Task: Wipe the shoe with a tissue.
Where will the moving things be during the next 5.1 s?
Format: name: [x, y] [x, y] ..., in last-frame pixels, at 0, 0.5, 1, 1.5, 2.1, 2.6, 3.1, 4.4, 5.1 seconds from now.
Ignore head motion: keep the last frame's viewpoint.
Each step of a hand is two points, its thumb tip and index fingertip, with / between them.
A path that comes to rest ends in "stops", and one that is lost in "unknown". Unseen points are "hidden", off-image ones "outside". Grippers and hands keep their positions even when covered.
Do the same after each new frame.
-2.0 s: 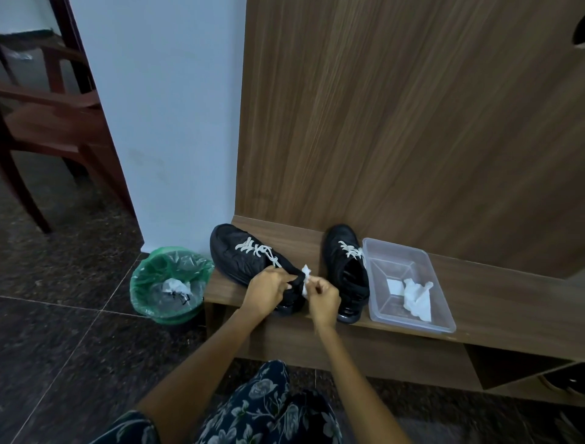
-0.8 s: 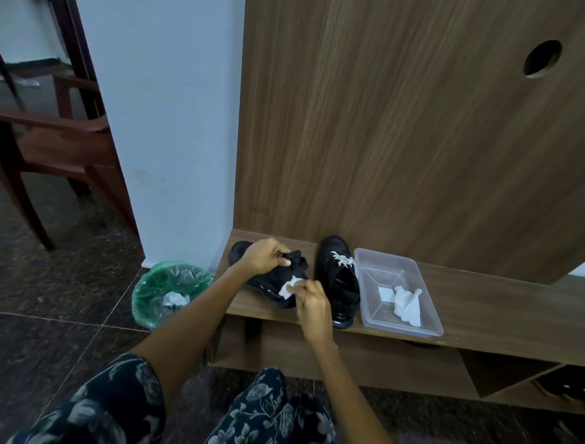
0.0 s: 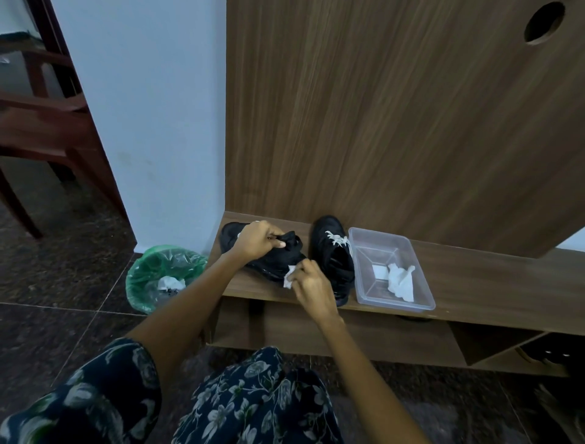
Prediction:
black sneaker with white laces: [261, 254] [263, 255] [262, 259] [251, 255] [246, 264] [251, 259] [256, 256] [258, 256] [256, 248]
crumpled white tissue: [290, 276] [273, 284] [306, 266] [281, 286] [272, 281] [274, 256] [279, 238] [276, 238] [268, 276]
left hand: [282, 246]/[281, 245] [286, 249]/[289, 245] [277, 251]/[282, 246] [267, 267]/[275, 260] [240, 291]/[250, 280] [262, 282]/[252, 274] [262, 274]/[246, 245] [262, 268]/[243, 253] [256, 260]/[240, 253]
right hand: [297, 280]/[292, 280] [279, 289]/[271, 289] [316, 264]/[310, 257] [292, 281]/[287, 278] [278, 278]/[272, 280] [276, 254]/[270, 258] [282, 232]/[275, 237] [281, 240]/[275, 240] [267, 274]/[260, 277]

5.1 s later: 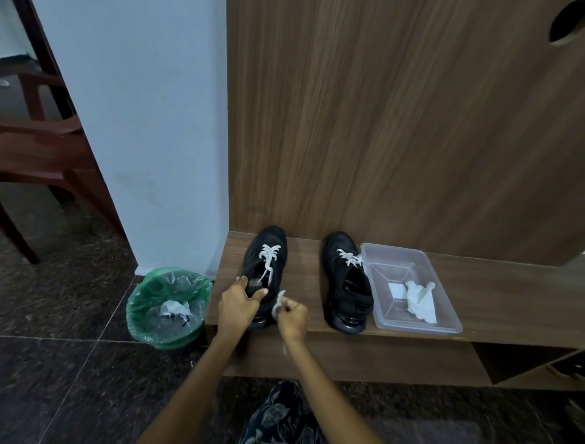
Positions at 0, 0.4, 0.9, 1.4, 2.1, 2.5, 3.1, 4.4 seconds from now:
black sneaker with white laces: [346, 281] [346, 281] [335, 287] [322, 303] [320, 300] [321, 297] stops
crumpled white tissue: [278, 305] [347, 277] [385, 286] [315, 278] [312, 279] [334, 282] [355, 304] [331, 295]
left hand: [265, 289]/[247, 281] [320, 300]/[319, 276] [360, 317]/[347, 308] [331, 332]/[325, 324] [337, 346]/[327, 345] [336, 330]/[328, 327] [320, 312]/[315, 308] [332, 323]/[323, 309]
right hand: [277, 303]/[270, 307] [359, 285]/[354, 276] [389, 290]/[385, 283] [322, 279]/[316, 281] [328, 280]/[315, 282] [341, 290]/[327, 281] [356, 287]/[356, 282] [329, 297]/[331, 306]

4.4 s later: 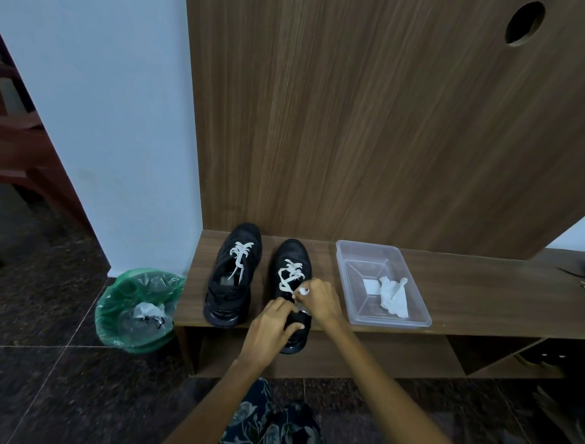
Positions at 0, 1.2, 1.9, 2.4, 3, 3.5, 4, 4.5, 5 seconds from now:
black sneaker with white laces: [290, 291] [292, 292] [291, 277] [291, 279] [289, 284] [289, 284] [291, 287] [296, 296] [294, 295]
crumpled white tissue: [303, 292] [315, 296] [317, 275] [303, 304] [300, 272] [309, 301] [309, 330] [315, 295] [319, 277]
left hand: [302, 320]/[294, 306] [304, 315]/[300, 302] [291, 290]/[291, 284] [283, 306]/[289, 300] [287, 313]/[294, 307] [282, 314]/[290, 308] [288, 313]/[291, 306] [282, 312]/[291, 308] [283, 319]/[292, 315]
right hand: [301, 294]/[302, 303] [314, 281]/[313, 287] [320, 289]/[315, 279] [294, 313]/[304, 298] [297, 279]/[297, 266] [311, 298]/[309, 292] [323, 321]/[318, 312] [323, 292]/[313, 285] [324, 275]/[313, 274]

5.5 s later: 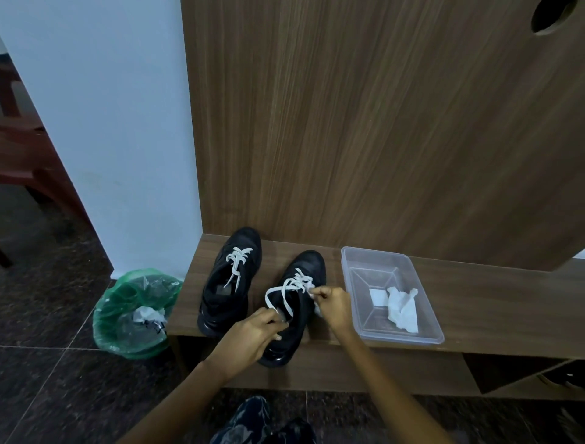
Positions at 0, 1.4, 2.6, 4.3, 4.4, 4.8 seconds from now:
black sneaker with white laces: [294, 306] [321, 268] [299, 282] stops
crumpled white tissue: [315, 298] [368, 262] [288, 293] [398, 348] [366, 325] [295, 324]
left hand: [275, 339]/[288, 327] [311, 254]/[313, 249] [298, 270]/[300, 252] [354, 305]/[356, 302] [328, 309]/[331, 289] [273, 324]/[284, 301]
right hand: [317, 296]/[311, 292] [379, 259]/[375, 246] [294, 327]/[285, 310] [400, 337]/[399, 332] [374, 324]/[377, 316] [307, 327]/[299, 322]

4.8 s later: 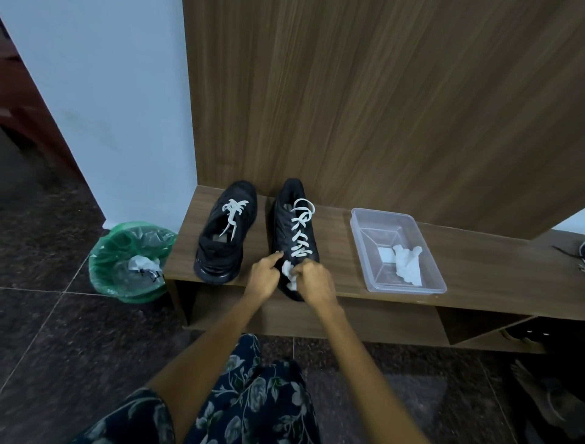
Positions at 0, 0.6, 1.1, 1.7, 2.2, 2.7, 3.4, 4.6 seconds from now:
black sneaker with white laces: [293, 236] [294, 235] [294, 237] [295, 235] [296, 233] [297, 239] [297, 239] [285, 251]
crumpled white tissue: [290, 274] [286, 281] [309, 266] [289, 259] [288, 269] [320, 255] [300, 278] [307, 222]
left hand: [268, 273]/[280, 252] [284, 254]/[289, 233] [283, 259]/[289, 233] [278, 256]/[288, 234] [280, 256]/[289, 232] [288, 231]/[289, 220] [311, 217]/[300, 214] [295, 223]/[296, 222]
right hand: [301, 276]/[293, 272] [302, 301]/[295, 295] [297, 285]/[302, 266] [296, 272]/[285, 258] [293, 306]/[283, 302] [326, 257]/[321, 250] [315, 286]/[300, 279] [327, 234]/[319, 220]

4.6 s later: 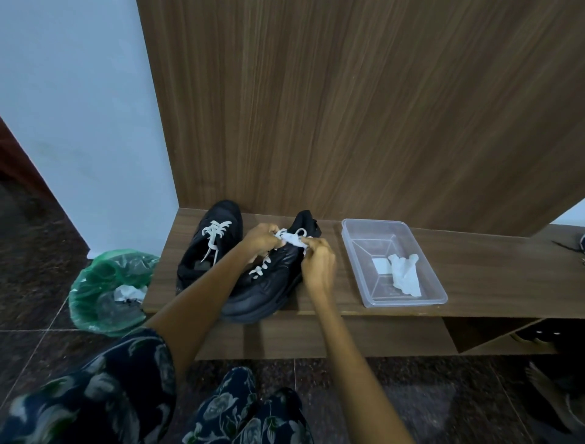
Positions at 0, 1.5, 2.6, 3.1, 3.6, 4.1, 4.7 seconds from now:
black sneaker with white laces: [271, 272] [279, 278] [280, 283] [294, 269] [306, 256] [295, 258] [306, 265]
crumpled white tissue: [292, 239] [330, 244] [331, 284] [309, 278] [357, 253] [332, 277] [355, 297]
left hand: [280, 241]/[281, 240] [293, 254]/[286, 252] [311, 272]/[313, 265] [312, 246]/[314, 230] [321, 248]/[332, 234] [312, 264]/[327, 258] [312, 272]/[315, 278]
right hand: [315, 251]/[305, 236] [332, 259]/[329, 247] [316, 297]/[316, 288] [310, 280]/[310, 277] [358, 255]/[357, 240] [340, 277]/[341, 277] [354, 294]/[355, 287]

